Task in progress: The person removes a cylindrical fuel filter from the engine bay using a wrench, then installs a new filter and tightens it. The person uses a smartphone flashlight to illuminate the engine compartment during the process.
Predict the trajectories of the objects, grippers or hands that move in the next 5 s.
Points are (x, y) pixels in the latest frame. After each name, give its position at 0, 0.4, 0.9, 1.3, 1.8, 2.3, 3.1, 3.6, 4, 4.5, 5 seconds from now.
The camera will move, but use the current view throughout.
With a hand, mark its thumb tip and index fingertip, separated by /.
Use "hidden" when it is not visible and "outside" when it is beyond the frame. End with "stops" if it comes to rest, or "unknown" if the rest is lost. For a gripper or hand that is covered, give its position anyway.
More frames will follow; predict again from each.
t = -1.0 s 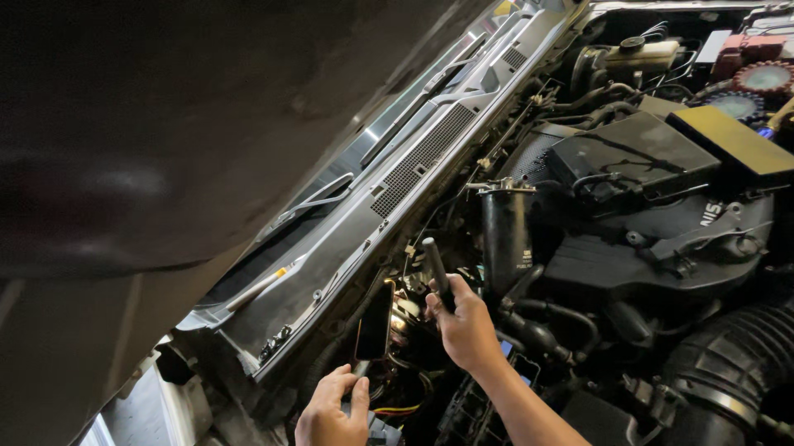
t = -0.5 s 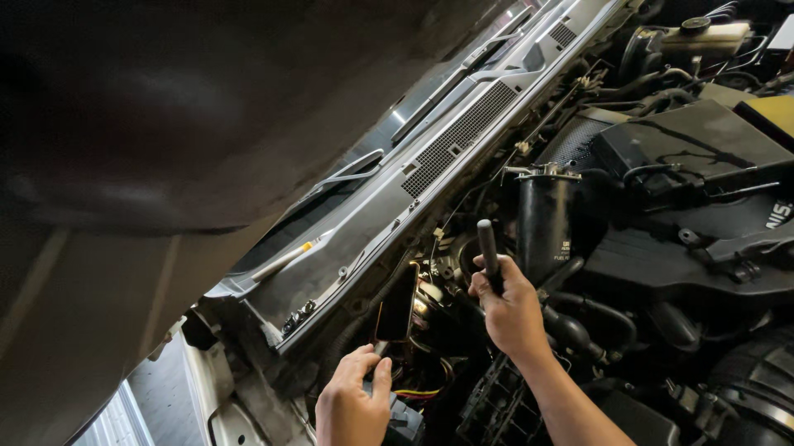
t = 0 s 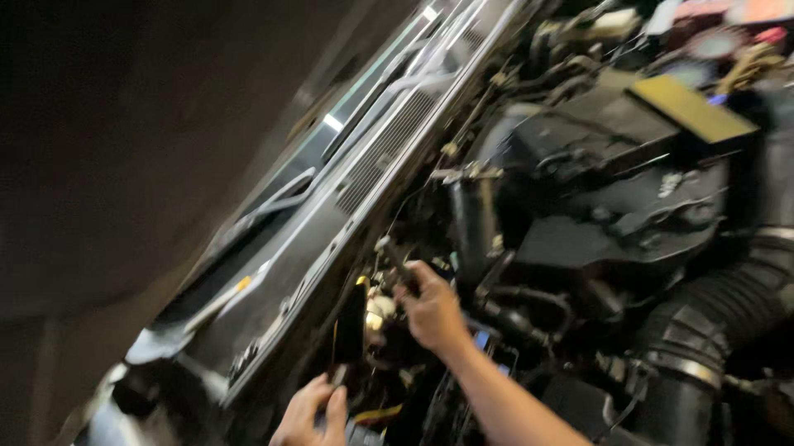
ratchet wrench with dark handle: (404, 270) (394, 286) (409, 243) (505, 333) outside stops
smartphone with flashlight on: (350, 326) (350, 321) (351, 317) (342, 340) (354, 319) (347, 317) (350, 327) stops
slim metal wrench with yellow band: (221, 302) (221, 302) (221, 302) (221, 302) (221, 302) (221, 302) (250, 272) (408, 318) (410, 294) stops
left hand: (336, 391)/(328, 390) (333, 397)/(324, 395) (335, 389)/(326, 388) (339, 376)/(326, 372) (348, 379)/(340, 375) (321, 377)/(315, 375) (237, 296)/(226, 297) (372, 413)/(375, 416) (303, 374)/(300, 366) (291, 373)/(289, 360) (306, 374)/(305, 361)
right hand: (393, 288)/(393, 280) (407, 315)/(397, 298) (397, 266)/(403, 263) (383, 362)/(383, 325) outside (540, 425)/(534, 405) outside/(521, 424) (401, 356)/(412, 362) (409, 345)/(409, 342) (409, 330)/(417, 334) (407, 314)/(415, 316)

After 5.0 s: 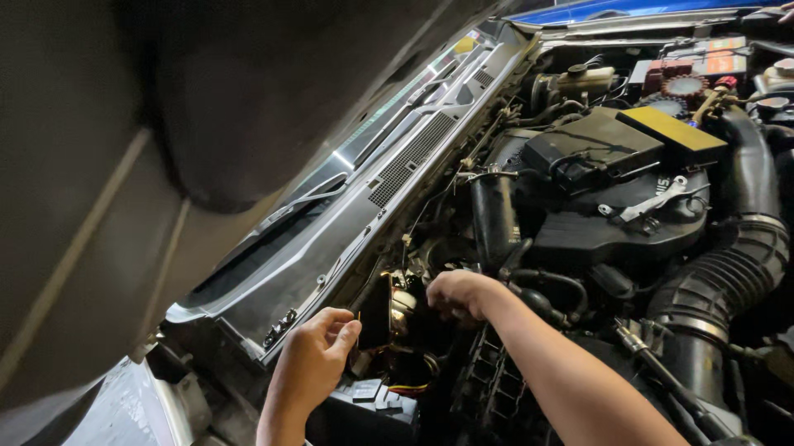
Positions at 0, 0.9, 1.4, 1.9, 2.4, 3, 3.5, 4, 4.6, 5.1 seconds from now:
slim metal wrench with yellow band: (428, 282) (427, 303) (424, 299) (420, 300) (421, 297) hidden hidden hidden hidden (422, 276)
left hand: (356, 322)/(351, 316) (375, 325)/(367, 317) (374, 327)/(367, 319) (383, 326)/(374, 319) (382, 325)/(373, 318) (382, 328)/(372, 322) stops
right hand: (431, 299)/(438, 300) (440, 322)/(435, 313) (438, 322)/(441, 321) (430, 323)/(434, 318) (436, 323)/(438, 316) (435, 319)/(436, 312) (430, 322)/(431, 314) (429, 320)/(430, 314) (425, 318)/(426, 304) (425, 304)/(426, 281)

